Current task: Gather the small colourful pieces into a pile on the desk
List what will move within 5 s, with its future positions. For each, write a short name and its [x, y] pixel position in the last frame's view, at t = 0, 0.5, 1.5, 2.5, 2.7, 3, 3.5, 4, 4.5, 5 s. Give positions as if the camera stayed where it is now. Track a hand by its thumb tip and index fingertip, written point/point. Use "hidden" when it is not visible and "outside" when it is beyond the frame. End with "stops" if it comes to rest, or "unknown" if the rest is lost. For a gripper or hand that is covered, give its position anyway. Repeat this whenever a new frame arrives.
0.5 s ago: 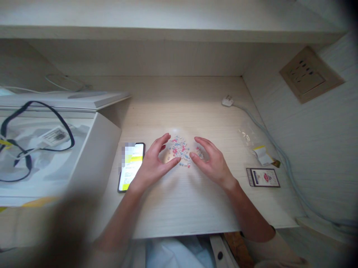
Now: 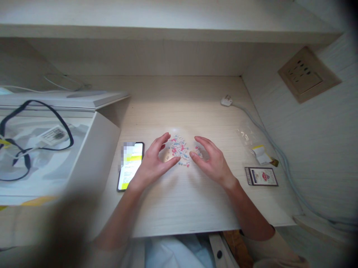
right hand: [192, 153]/[193, 139] [192, 156]/[194, 141] [205, 159]/[202, 158] [203, 161]/[202, 161] [204, 162]/[202, 161] [203, 164]/[201, 164] [201, 163]/[200, 164] [203, 164]/[200, 165] [204, 163]/[201, 164] [205, 164]/[203, 163]

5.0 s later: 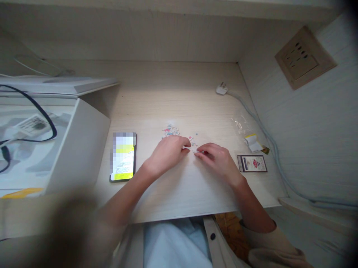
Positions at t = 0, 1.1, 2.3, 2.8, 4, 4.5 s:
small colourful paper pieces: [173, 132] [175, 141] [179, 141] [179, 140] [183, 143] [186, 146]
left hand: [186, 150]/[188, 149] [177, 159]/[171, 136] [188, 145]/[178, 126] [187, 146]/[179, 128] [192, 151]/[185, 130] [191, 150]/[188, 132]
right hand: [197, 153]/[196, 152] [177, 156]/[178, 138] [185, 145]/[185, 128] [182, 151]/[183, 130] [183, 153]/[186, 132] [182, 156]/[186, 132]

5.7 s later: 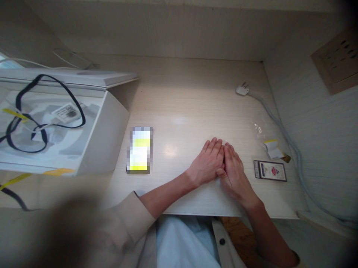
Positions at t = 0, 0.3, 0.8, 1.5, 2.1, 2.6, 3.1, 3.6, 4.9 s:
left hand: [224, 162]/[224, 146] [224, 161]/[226, 146] [225, 158]/[227, 146] [215, 178]/[212, 150] [152, 209]/[150, 188] [151, 208]/[150, 188] [156, 209]/[153, 166] [172, 181]/[171, 147] [172, 179]/[171, 147]
right hand: [216, 171]/[225, 146] [218, 170]/[226, 145] [220, 168]/[228, 143] [216, 179]/[230, 149] [199, 209]/[204, 183] [200, 207]/[206, 181] [213, 189]/[216, 161] [214, 174]/[217, 149] unknown

